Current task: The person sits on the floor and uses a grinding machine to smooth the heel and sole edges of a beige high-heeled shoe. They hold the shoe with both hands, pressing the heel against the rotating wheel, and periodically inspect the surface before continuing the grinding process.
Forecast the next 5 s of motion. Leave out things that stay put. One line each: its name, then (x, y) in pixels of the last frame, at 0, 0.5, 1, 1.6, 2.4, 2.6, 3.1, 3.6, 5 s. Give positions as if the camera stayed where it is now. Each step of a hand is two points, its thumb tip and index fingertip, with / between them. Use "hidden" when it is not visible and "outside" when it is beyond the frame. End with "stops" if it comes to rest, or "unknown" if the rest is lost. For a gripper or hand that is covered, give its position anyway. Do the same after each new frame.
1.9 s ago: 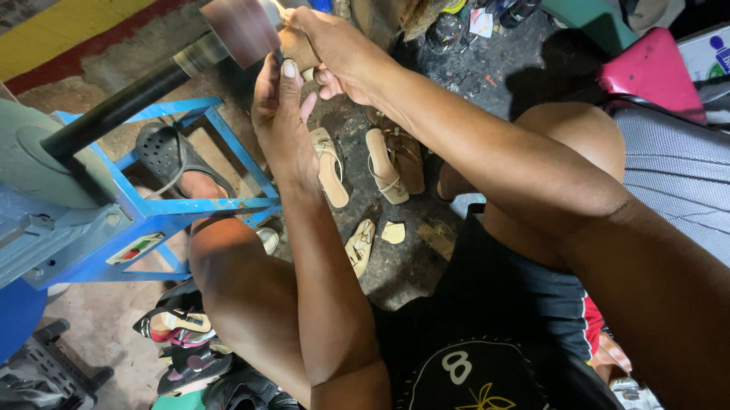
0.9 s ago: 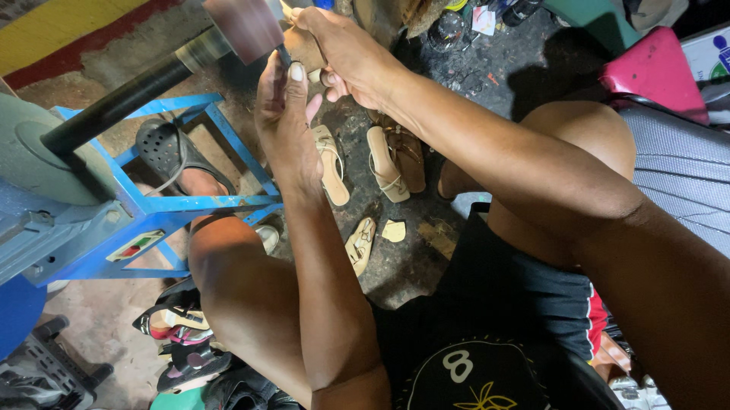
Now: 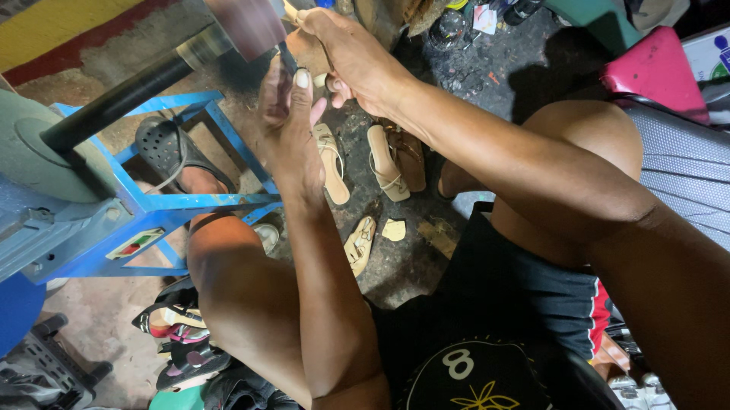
beige high-heeled sandal: (301, 40) (323, 41) (318, 40) (293, 32) (296, 36) (297, 36) (304, 36) (312, 110) (300, 101)
left hand: (301, 78)/(287, 56) (331, 94)/(317, 50) (314, 81)/(310, 47) (291, 67)/(278, 47) (295, 72)/(280, 48) (300, 73)/(283, 48) (327, 89)/(305, 60) (219, 84)/(219, 89) (215, 72)/(247, 60)
right hand: (308, 18)/(293, 32) (330, 36)/(313, 27) (322, 28)/(307, 24) (299, 10)/(279, 23) (303, 15)/(286, 30) (305, 14)/(287, 29) (320, 21)/(318, 48) (333, 59)/(347, 91) (286, 70)/(272, 94)

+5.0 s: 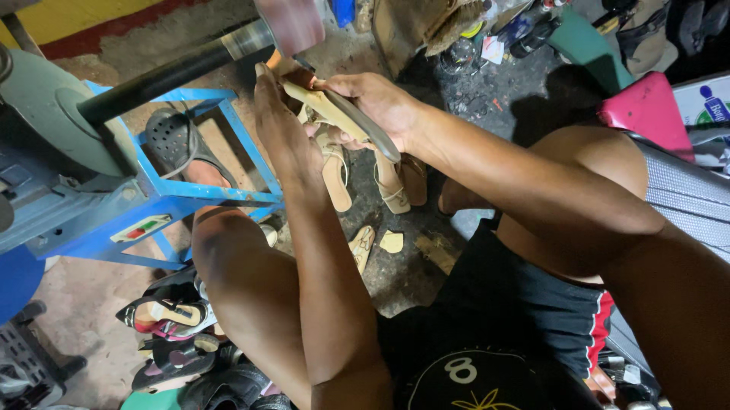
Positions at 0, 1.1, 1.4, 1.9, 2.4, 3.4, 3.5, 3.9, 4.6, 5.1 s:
beige high-heeled sandal: (335, 110) (324, 105) (328, 108) (318, 102) (325, 105) (338, 152) (338, 161) (343, 185) (419, 179) (403, 189)
left hand: (259, 75)/(289, 67) (251, 64)/(284, 62) (255, 72)/(287, 64) (247, 69)/(280, 62) (253, 63)/(288, 62) (300, 82)/(325, 52) (292, 92)/(323, 51) (300, 101)/(344, 44) (390, 110)/(369, 34) (351, 91)/(362, 27)
right hand: (328, 80)/(311, 101) (324, 79)/(309, 98) (329, 86)/(312, 104) (318, 81)/(302, 95) (324, 77)/(306, 95) (340, 135)/(333, 103) (378, 141)/(358, 110) (434, 117)/(430, 96) (442, 109)/(458, 111) (465, 96)/(463, 107)

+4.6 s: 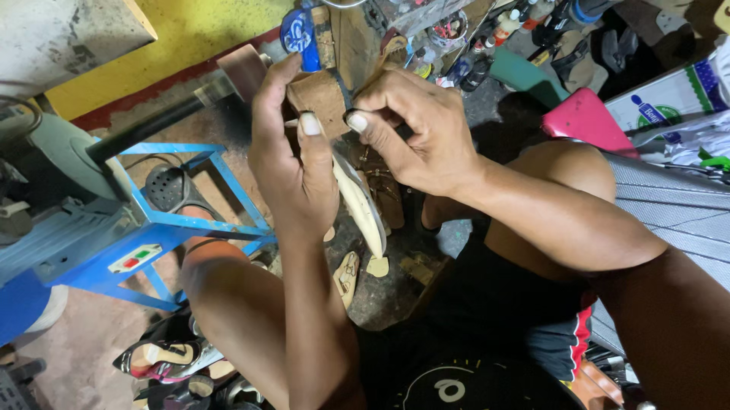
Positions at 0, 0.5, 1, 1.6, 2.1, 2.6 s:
beige high-heeled sandal: (346, 171) (338, 183) (309, 211) (304, 208) (310, 196) (310, 197)
left hand: (306, 117)/(292, 72) (280, 109)/(289, 69) (293, 122)/(335, 115) (308, 120)/(357, 114) (262, 120)/(304, 90) (248, 129)/(290, 93)
right hand: (352, 117)/(367, 118) (362, 103)/(370, 115) (358, 135)/(345, 102) (377, 71)/(396, 98) (339, 157)/(341, 112) (338, 164)/(351, 155)

